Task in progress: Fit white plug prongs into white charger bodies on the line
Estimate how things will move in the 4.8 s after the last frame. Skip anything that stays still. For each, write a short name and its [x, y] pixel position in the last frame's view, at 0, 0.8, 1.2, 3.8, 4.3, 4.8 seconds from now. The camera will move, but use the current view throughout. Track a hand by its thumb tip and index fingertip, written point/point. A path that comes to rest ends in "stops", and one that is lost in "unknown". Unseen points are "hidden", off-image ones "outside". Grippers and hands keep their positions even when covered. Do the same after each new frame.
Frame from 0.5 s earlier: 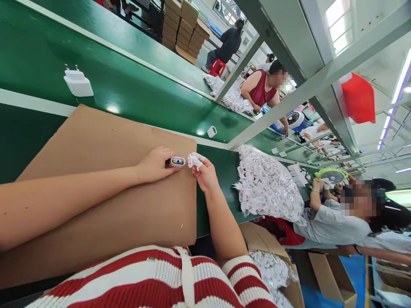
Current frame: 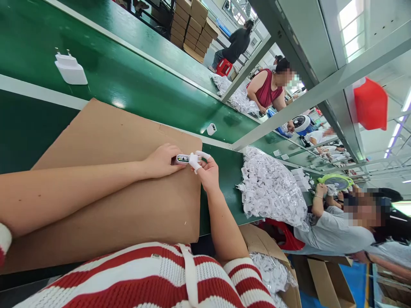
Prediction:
white charger body: [182, 159] [170, 162] [170, 162] hidden hidden hidden
white plug prong insert: [194, 161] [183, 159] [181, 159] hidden hidden hidden
white charger body: [211, 129] [211, 129] [211, 129] hidden [169, 99] [175, 107]
right hand: [191, 162]/[196, 154] [191, 161]/[184, 156] [191, 161]/[187, 165] [248, 167]/[257, 163] [239, 170]/[241, 163] [229, 159]/[234, 154]

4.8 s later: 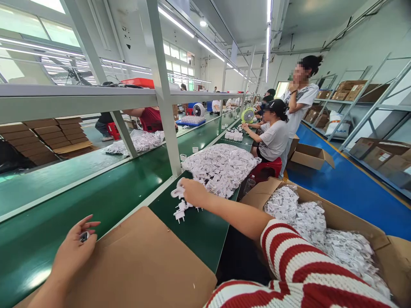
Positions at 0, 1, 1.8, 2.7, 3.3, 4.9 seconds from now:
white charger body: [84, 236] [128, 239] [131, 271] [138, 261] [129, 275] [120, 258]
white plug prong insert: [178, 192] [157, 222] [140, 256] [146, 241] [134, 267] [114, 256]
left hand: [96, 233]/[93, 217] [136, 244]/[128, 244] [153, 262]/[147, 259] [156, 261]/[148, 243] [154, 263]/[149, 265] [142, 248]/[132, 244]
right hand: [178, 199]/[178, 190] [153, 226]/[152, 227] [147, 251]/[149, 241] [149, 240]/[151, 233] [153, 252]/[143, 256] [174, 229]/[171, 216]

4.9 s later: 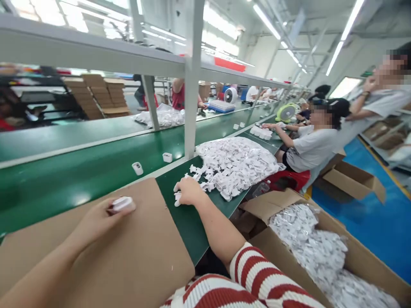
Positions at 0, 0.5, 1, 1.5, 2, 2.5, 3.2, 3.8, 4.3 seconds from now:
white charger body: [124, 206] [97, 201] [60, 194] stops
white plug prong insert: [119, 203] [90, 197] [52, 189] stops
white charger body: [137, 169] [137, 169] [124, 174] [146, 213] [146, 214] [147, 216] [151, 212] [159, 212] [163, 218]
white plug prong insert: [178, 197] [169, 183] [172, 186] [176, 189] [176, 196] [173, 202] [170, 200] [174, 201] [176, 209]
right hand: [174, 201]/[174, 189] [175, 185]/[173, 175] [162, 187]/[164, 184] [158, 195]/[161, 191] [150, 209]/[152, 201] [152, 211]/[142, 211] [149, 211]/[144, 208] [143, 222]/[142, 213] [141, 226]/[137, 220]

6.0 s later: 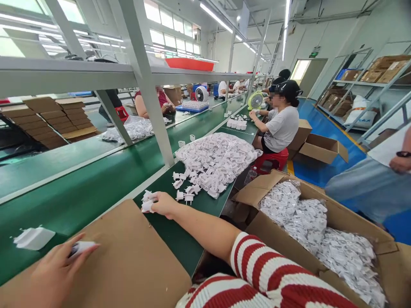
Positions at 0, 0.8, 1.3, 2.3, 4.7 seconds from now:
white charger body: [82, 249] [116, 258] [108, 266] [65, 293] [63, 219]
white plug prong insert: [147, 204] [123, 241] [119, 253] [88, 257] hidden
left hand: [99, 246]/[103, 222] [137, 251]/[139, 243] [135, 252]/[139, 249] [106, 264]/[123, 258] [93, 208]/[60, 197]
right hand: [136, 210]/[140, 203] [127, 239]/[131, 229] [130, 247]/[125, 249] [121, 276]/[116, 237] [140, 206]/[140, 198]

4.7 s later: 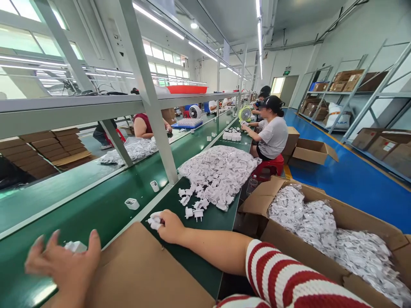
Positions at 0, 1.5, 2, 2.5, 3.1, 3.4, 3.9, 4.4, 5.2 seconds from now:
white charger body: [132, 204] hidden hidden hidden outside outside outside outside outside
white plug prong insert: [155, 222] [174, 224] [189, 209] [190, 225] outside outside outside outside outside
left hand: [105, 234]/[73, 224] [119, 233]/[112, 213] unknown
right hand: [151, 227]/[151, 218] [155, 227]/[154, 221] [152, 234]/[147, 225] [154, 233]/[152, 228] [145, 271]/[147, 260] [138, 290]/[136, 273] [147, 286]/[138, 291] [153, 280]/[149, 294] [155, 276]/[147, 285]

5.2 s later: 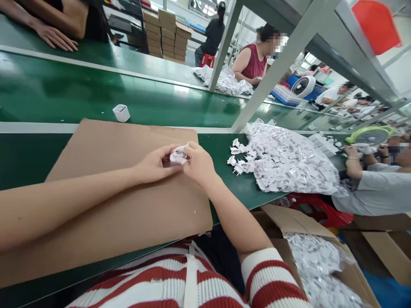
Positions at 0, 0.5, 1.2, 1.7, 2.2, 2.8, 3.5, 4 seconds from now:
white charger body: [177, 157] [184, 163] [150, 107] [138, 117] stops
white plug prong insert: [180, 154] [185, 156] [146, 103] [147, 121] stops
white charger body: [121, 112] [121, 112] [121, 112] [95, 108] [60, 102] [179, 156] [179, 160] [176, 161]
white plug prong insert: hidden hidden hidden [201, 150] [190, 157] [194, 149] [188, 152] [181, 159]
left hand: [183, 165]/[182, 159] [176, 155]/[178, 164] [156, 116]/[153, 111] unknown
right hand: [188, 162]/[181, 161] [187, 160]/[180, 160] [225, 153]/[229, 150] [202, 152]/[199, 141] [189, 159]/[184, 154] [190, 149]/[190, 146] [186, 152]/[189, 146] [180, 159]/[176, 156]

